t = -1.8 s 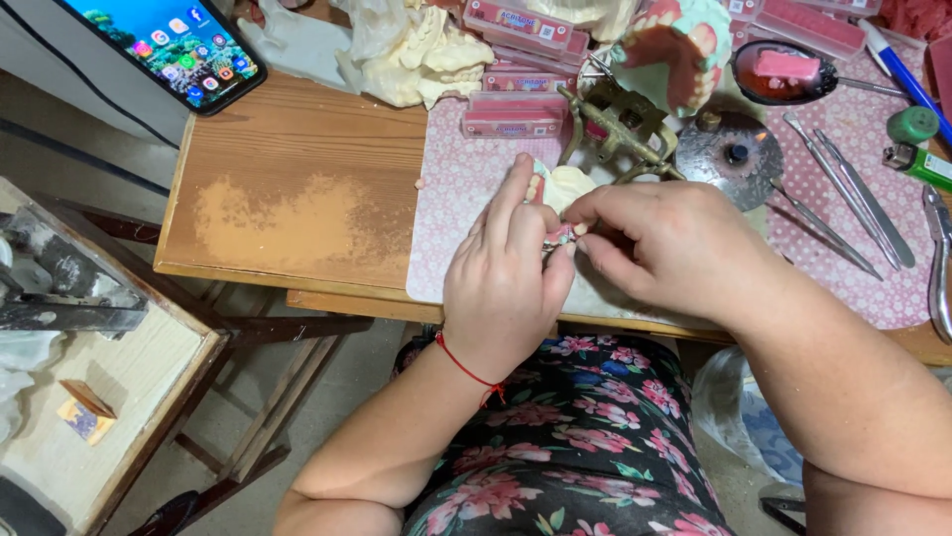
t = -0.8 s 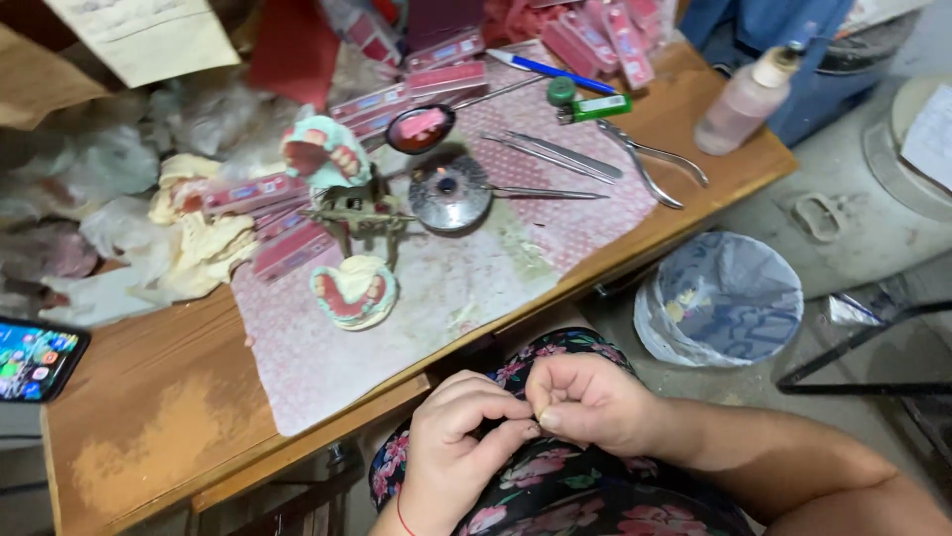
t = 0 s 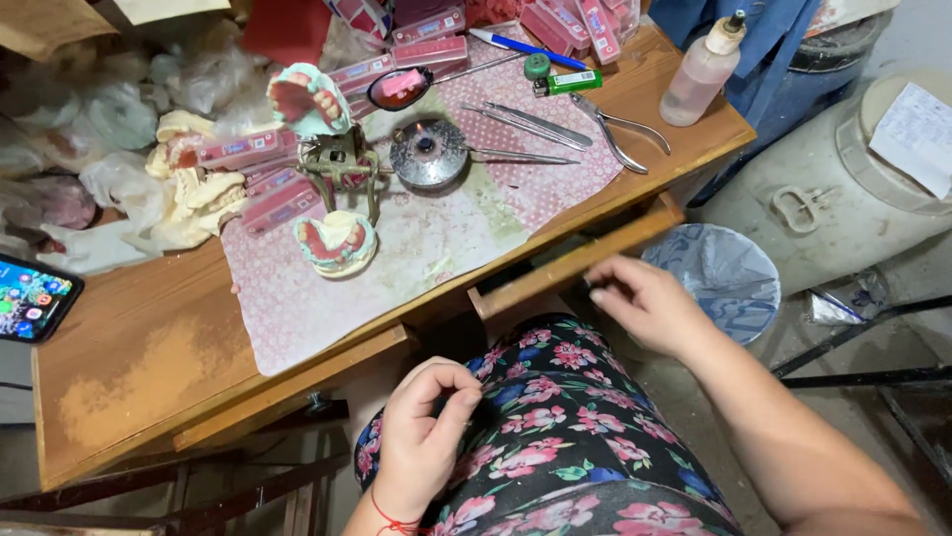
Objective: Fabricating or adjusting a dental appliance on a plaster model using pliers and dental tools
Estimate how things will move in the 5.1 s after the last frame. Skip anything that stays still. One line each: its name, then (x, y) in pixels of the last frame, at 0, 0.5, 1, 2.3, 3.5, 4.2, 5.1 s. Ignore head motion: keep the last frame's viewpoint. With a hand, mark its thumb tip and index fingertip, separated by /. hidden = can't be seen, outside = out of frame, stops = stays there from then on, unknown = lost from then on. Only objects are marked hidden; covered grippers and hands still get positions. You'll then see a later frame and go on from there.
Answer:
wooden tool drawer: (576, 256) (591, 318) (591, 318) (591, 318) (598, 317) (559, 253) (559, 253)
red and black cutting pliers: hidden (590, 282) (662, 290) (577, 361) (586, 280) hidden hidden
pink plastic case: (598, 27) (598, 27) (598, 27) (598, 27) (598, 27) (598, 27) (598, 64)
left hand: (471, 386)/(473, 394) (473, 384)/(479, 388) (468, 383)/(477, 380) (494, 364)/(498, 364) (425, 347)/(429, 360) (444, 359)/(450, 365) (443, 364)/(444, 375)
right hand: (597, 299)/(591, 282) (617, 311)/(626, 286) (671, 341)/(665, 304) (606, 395)/(570, 370) (645, 388)/(612, 277) (604, 181)/(631, 161) (631, 92)/(631, 74)

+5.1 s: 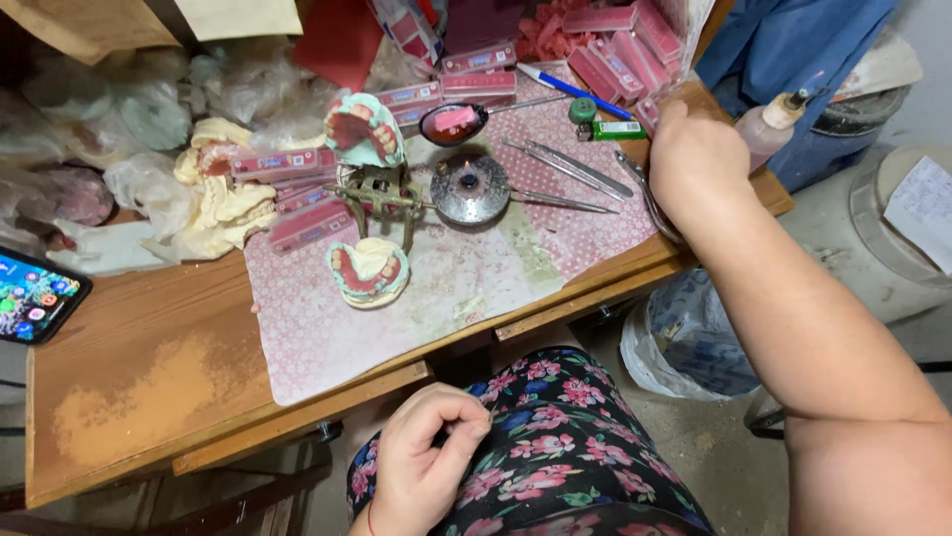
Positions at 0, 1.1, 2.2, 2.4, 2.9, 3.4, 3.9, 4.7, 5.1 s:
small metal wire clasp: hidden hidden (496, 468) (503, 477) (510, 477) (509, 479) (507, 472) (501, 481) (519, 517)
silver dental pliers: (649, 194) (653, 203) (534, 447) (540, 455) (541, 456) (540, 460) (541, 457) (534, 470) (546, 500)
pink plastic case: (649, 113) (649, 87) hidden hidden hidden hidden hidden hidden hidden
left hand: (481, 416)/(479, 426) (439, 403)/(439, 409) (486, 480)/(489, 474) (494, 486)/(497, 479) (503, 484)/(503, 478) (504, 487)/(505, 480) (518, 493)/(502, 470) (505, 492)/(499, 470) (523, 530)/(516, 511)
right hand: (676, 143)/(677, 126) (635, 185)/(674, 162) (532, 457)/(502, 463) (530, 458)/(505, 472) (521, 454)/(509, 471) (513, 461)/(508, 473) (527, 460)/(524, 480) (520, 474)/(516, 492) (541, 517)/outside

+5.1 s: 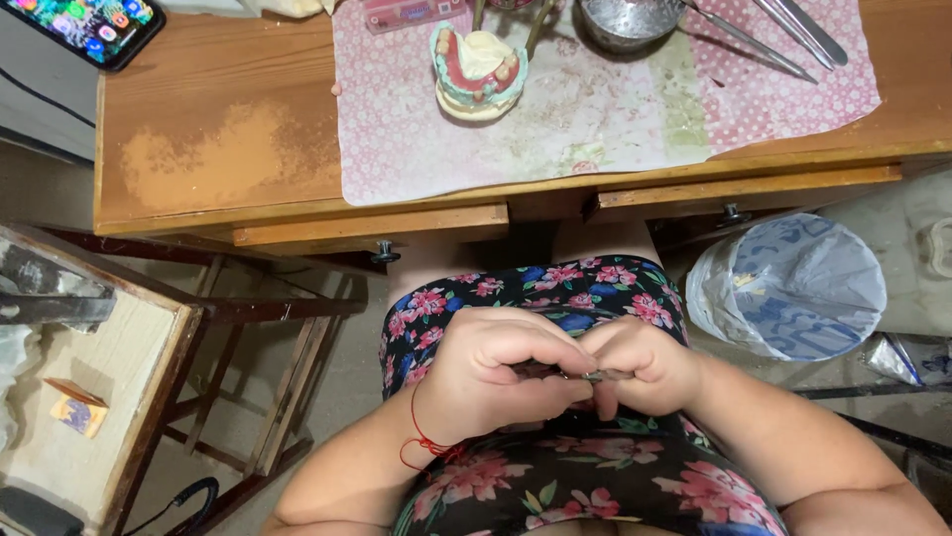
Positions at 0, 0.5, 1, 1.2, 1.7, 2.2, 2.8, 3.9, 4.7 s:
small metal wire clasp: (589, 377) (608, 399) (612, 362) (622, 372) (599, 326) (548, 223) (444, 90) hidden hidden
silver dental pliers: (607, 375) (611, 401) (620, 371) (626, 380) (677, 288) (904, 60) outside stops
slim metal wax spatula: (750, 42) (750, 42) (750, 42) (750, 42) (750, 42) (750, 42) (750, 42) outside outside
left hand: (589, 390)/(587, 370) (611, 407)/(613, 388) (617, 393)/(614, 357) (611, 380)/(612, 368) (588, 340)/(588, 333) (544, 233)/(538, 232) (443, 83)/(437, 88) (442, 96)/(440, 85) (439, 97)/(442, 90)
right hand: (604, 386)/(605, 414) (613, 418)/(621, 426) (608, 407)/(628, 401) (621, 403)/(646, 412) (672, 338)/(631, 338) (867, 106)/(899, 90) (798, 35)/(759, 22) outside outside

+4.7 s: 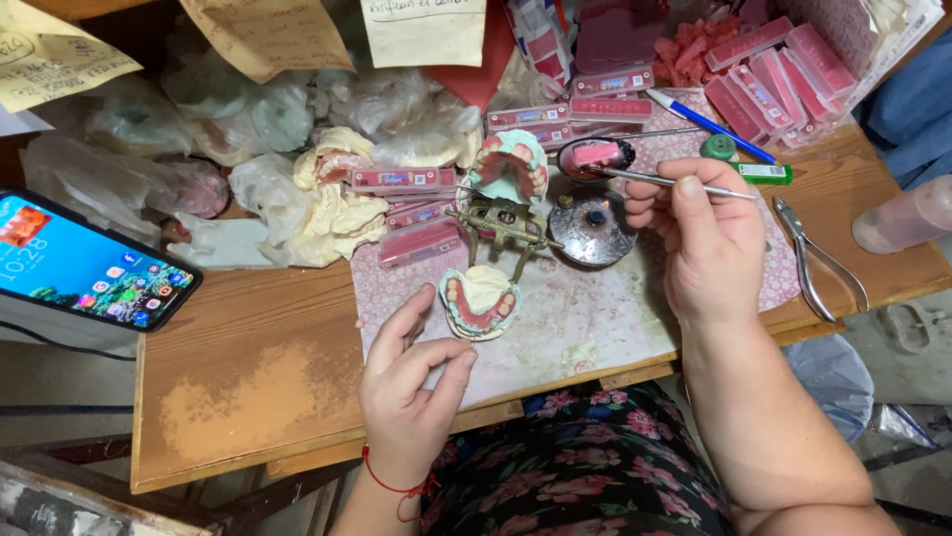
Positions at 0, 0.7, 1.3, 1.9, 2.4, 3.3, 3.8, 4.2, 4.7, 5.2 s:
slim metal wax spatula: (677, 183) (685, 187) (715, 202) (707, 179) (700, 176) (696, 184) (708, 190) (693, 217) (617, 306) (560, 365)
right hand: (683, 180)/(668, 171) (702, 184)/(684, 177) (720, 214)/(711, 200) (727, 171)/(706, 168) (721, 173)/(700, 166) (711, 180)/(696, 173) (736, 186)/(712, 181) (717, 214)/(696, 211) (630, 308)/(607, 303) (558, 388)/(541, 371)

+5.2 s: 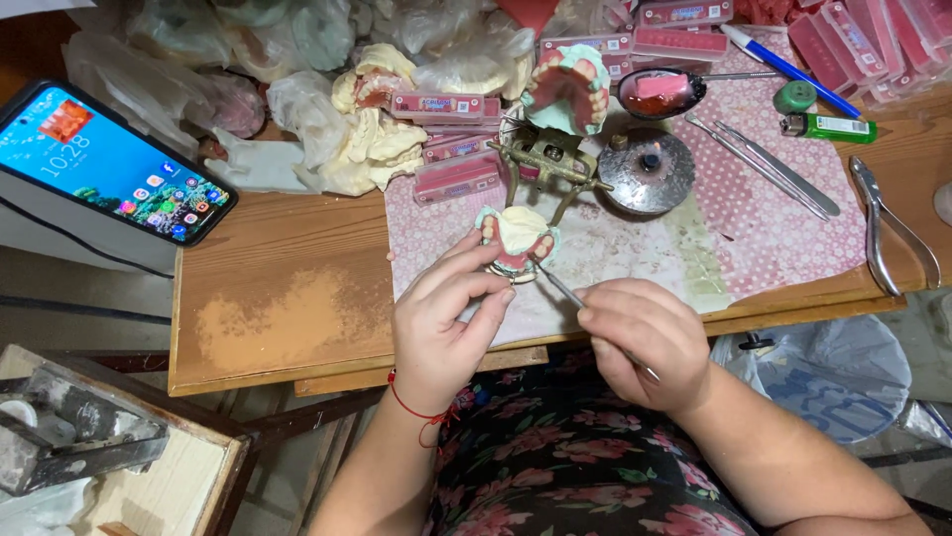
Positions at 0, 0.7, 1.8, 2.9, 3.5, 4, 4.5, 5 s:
slim metal wax spatula: (592, 316) (601, 319) (772, 187) (614, 321) (813, 160) (815, 201) (729, 215) (729, 215)
left hand: (511, 289)/(508, 288) (510, 289)/(505, 289) (506, 294)/(506, 289) (510, 292)/(507, 290) (508, 295)/(508, 290) (506, 298)/(508, 290) (528, 304)/(530, 296) (533, 321)/(542, 316)
right hand: (591, 335)/(574, 317) (603, 341)/(581, 320) (771, 184)/(750, 175) (615, 340)/(590, 317) (805, 163)/(783, 146) (777, 219)/(787, 169) (712, 231)/(711, 228) (555, 310)/(559, 310)

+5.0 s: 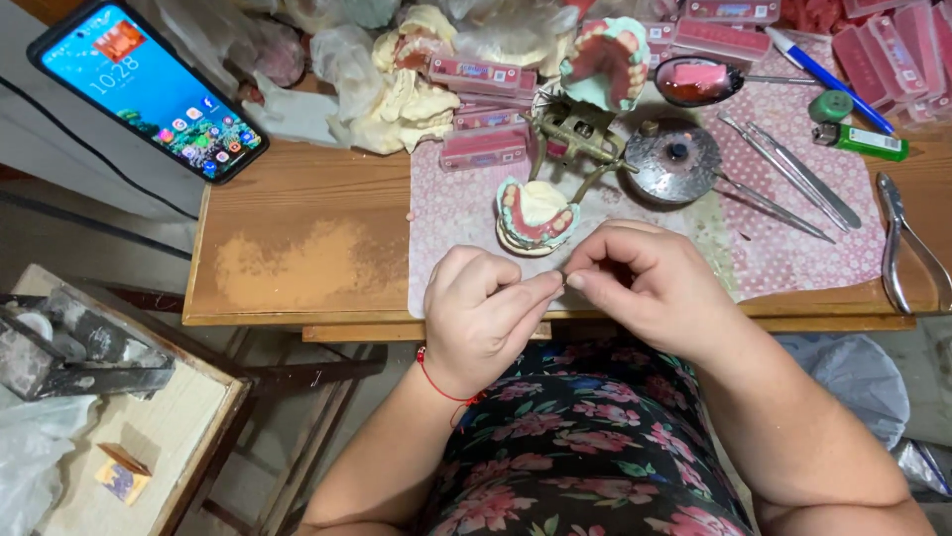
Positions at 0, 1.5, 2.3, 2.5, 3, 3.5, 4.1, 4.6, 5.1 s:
small metal wire clasp: (562, 277) (563, 230) (543, 245) (540, 243) (536, 245) (535, 245) (550, 242) (550, 243) (539, 244)
left hand: (546, 285)/(556, 282) (543, 252)/(533, 235) (541, 248)/(533, 237) (536, 248)/(532, 235) (533, 247)/(534, 231) (536, 250)/(535, 232) (544, 252)/(532, 233) (542, 247)/(532, 233) (536, 249)/(535, 239)
right hand: (569, 279)/(572, 280) (579, 225)/(567, 223) (561, 254)/(553, 255) (558, 253)/(547, 252) (556, 247)/(548, 248) (560, 250)/(546, 247) (582, 240)/(568, 237) (577, 246)/(564, 243) (560, 258)/(548, 248)

